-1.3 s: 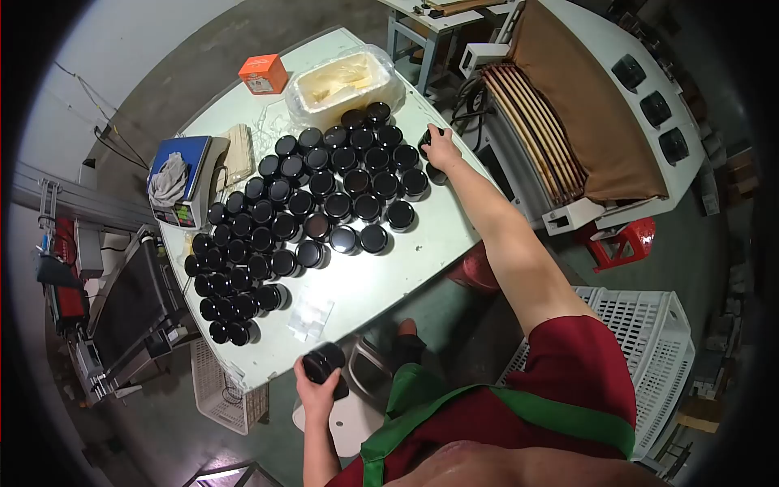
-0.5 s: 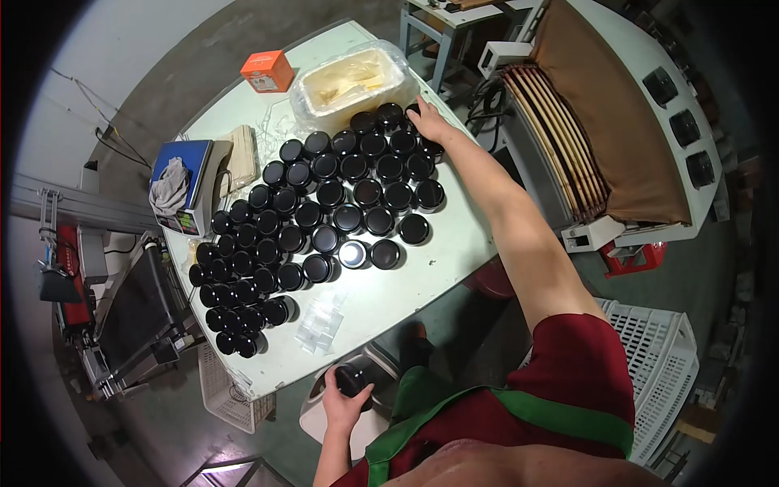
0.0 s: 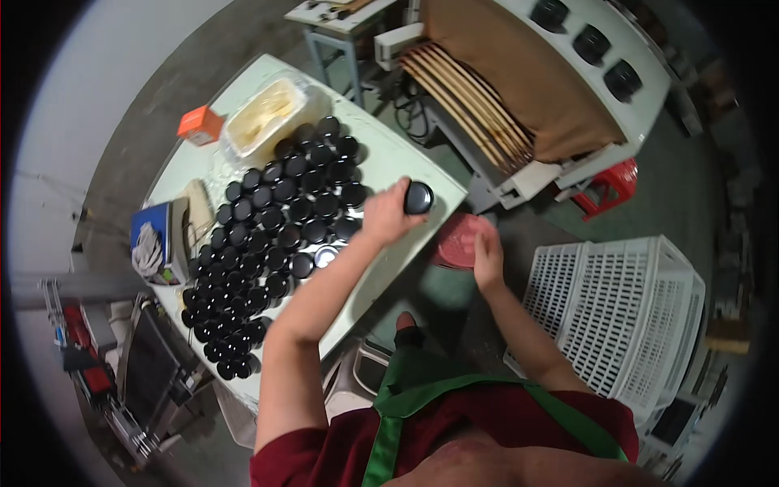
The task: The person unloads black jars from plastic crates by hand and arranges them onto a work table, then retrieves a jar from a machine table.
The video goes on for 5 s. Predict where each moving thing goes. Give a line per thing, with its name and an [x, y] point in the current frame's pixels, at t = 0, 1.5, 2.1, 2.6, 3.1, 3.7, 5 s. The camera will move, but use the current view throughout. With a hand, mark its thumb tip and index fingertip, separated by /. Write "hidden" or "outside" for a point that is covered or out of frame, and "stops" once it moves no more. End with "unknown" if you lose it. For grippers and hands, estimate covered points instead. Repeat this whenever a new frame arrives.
left hand: [425, 218]/[407, 180] [565, 309]/[592, 302] [648, 374]/[658, 374] [648, 293]/[650, 281] [608, 262]/[605, 242] [616, 271]/[609, 250] [612, 271]/[608, 252]
right hand: [478, 235]/[477, 219] [623, 385]/[632, 378] [612, 375]/[625, 369] [606, 360]/[620, 348] [612, 381]/[618, 364] [607, 369]/[619, 357] [604, 334]/[615, 318]

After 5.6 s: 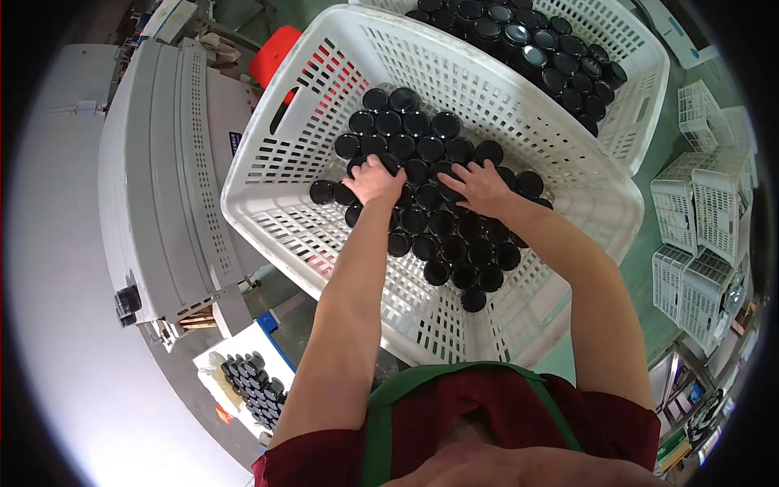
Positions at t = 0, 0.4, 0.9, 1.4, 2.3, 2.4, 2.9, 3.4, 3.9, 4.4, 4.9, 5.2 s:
black lidded jar: hidden hidden hidden hidden [389, 160] [383, 163] [251, 411] [290, 426] [284, 397] [281, 389] stops
black lidded jar: hidden hidden hidden hidden [440, 193] [439, 194] [284, 327] [255, 429] [254, 403] [250, 405] [250, 396] [252, 391]
left hand: [402, 174]/[371, 162] [326, 184]/[311, 180] [327, 181]/[318, 176] [380, 198]/[349, 170] [422, 169]/[392, 136] [415, 172]/[375, 136] [269, 413]/[230, 408] [299, 425]/[280, 426] [294, 398]/[276, 393] [292, 392]/[275, 385] [291, 391]/[273, 385] [285, 387]/[272, 380]
right hand: [461, 204]/[442, 175] [445, 212]/[426, 185] [442, 214]/[425, 185] [444, 213]/[426, 185] [444, 208]/[432, 172] [444, 203]/[439, 166] [293, 349]/[252, 268] [270, 405]/[249, 400] [274, 384]/[258, 383] [274, 385]/[259, 387] [261, 372]/[250, 368] [266, 371]/[256, 360]

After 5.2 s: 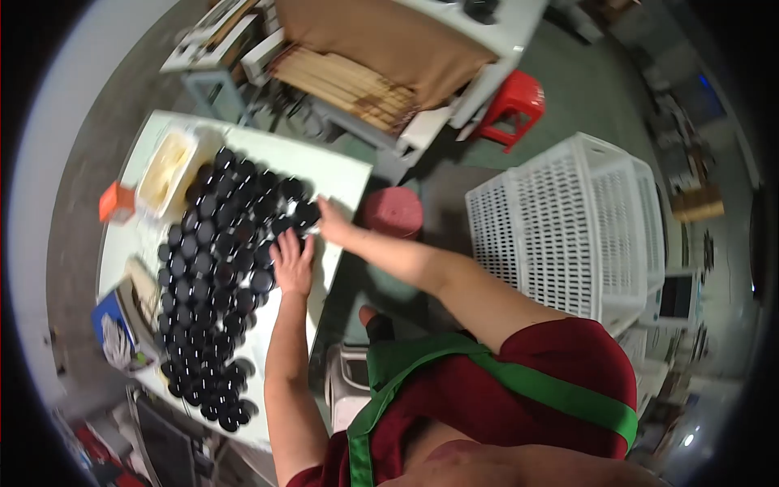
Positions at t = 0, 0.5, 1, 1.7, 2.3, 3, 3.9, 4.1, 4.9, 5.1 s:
black lidded jar: [307, 214] [416, 300] hidden hidden hidden hidden hidden hidden hidden hidden
left hand: [307, 258]/[307, 234] [416, 352]/[405, 329] [622, 340]/[639, 327] [640, 345]/[641, 343] [667, 298]/[667, 295] [682, 249]/[683, 245] [655, 147]/[652, 142] [646, 137]/[642, 133] [598, 95]/[594, 93] [601, 109]/[597, 112]
right hand: [316, 217]/[316, 194] [474, 384]/[464, 378] [638, 376]/[638, 367] [693, 427]/[696, 424] [711, 342]/[712, 338] [725, 267]/[725, 263] [652, 145]/[651, 146] [635, 110]/[632, 110] [570, 18]/[564, 12] [540, 1]/outside

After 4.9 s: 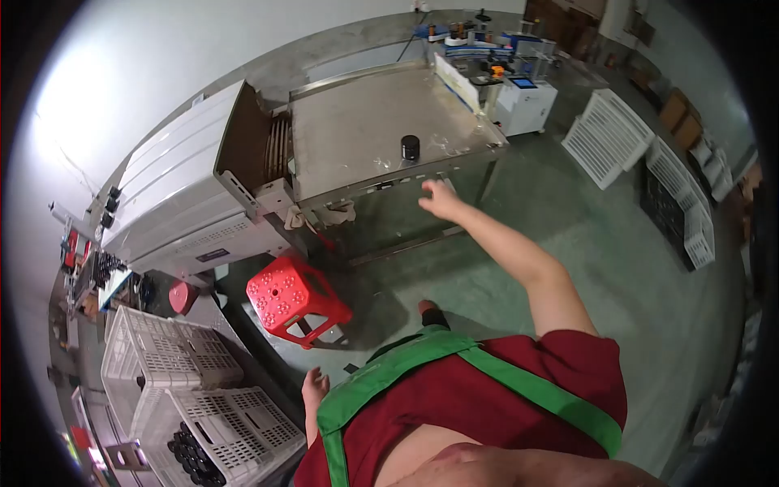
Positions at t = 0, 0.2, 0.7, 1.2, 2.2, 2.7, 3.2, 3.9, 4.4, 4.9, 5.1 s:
black lidded jar: [410, 147] [406, 143] [402, 140] [343, 389] outside outside outside [114, 432] [102, 386] [100, 348] [104, 338]
left hand: [325, 377]/[316, 367] [349, 403]/[340, 399] [438, 442]/[431, 447] [466, 473]/[463, 474] outside outside outside [149, 470]/[150, 469] [106, 387]/[107, 385] [108, 346]/[111, 344] [109, 328]/[111, 326]
right hand: [419, 200]/[423, 184] [402, 157]/[407, 137] [392, 141]/[398, 135] [343, 399]/[330, 385] outside unknown

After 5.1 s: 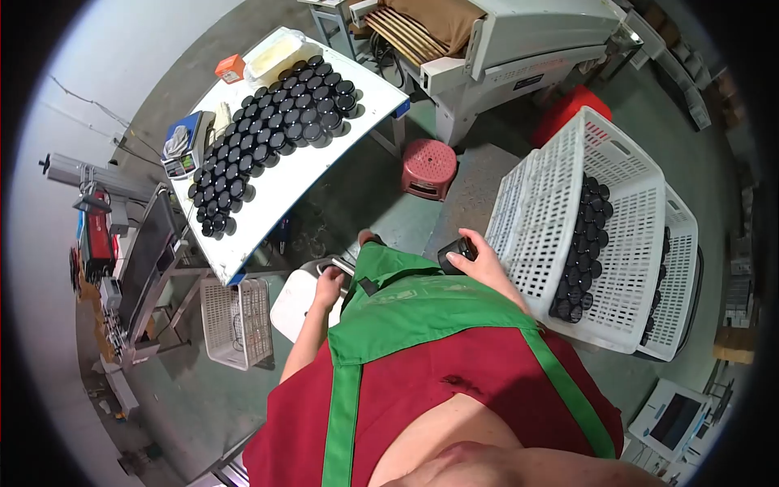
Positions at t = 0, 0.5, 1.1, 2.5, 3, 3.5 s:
black lidded jar: [458, 254] [335, 150] [296, 159] stops
left hand: [342, 275]/[340, 270] [291, 245]/[290, 243] [285, 208]/[288, 201] [287, 203]/[293, 194] [289, 203]/[294, 192] [289, 200]/[295, 185]
right hand: [449, 256]/[460, 233] [324, 150]/[332, 129] [292, 166]/[294, 143] [366, 270]/[370, 270] [383, 253]/[387, 253] [402, 250]/[405, 250]

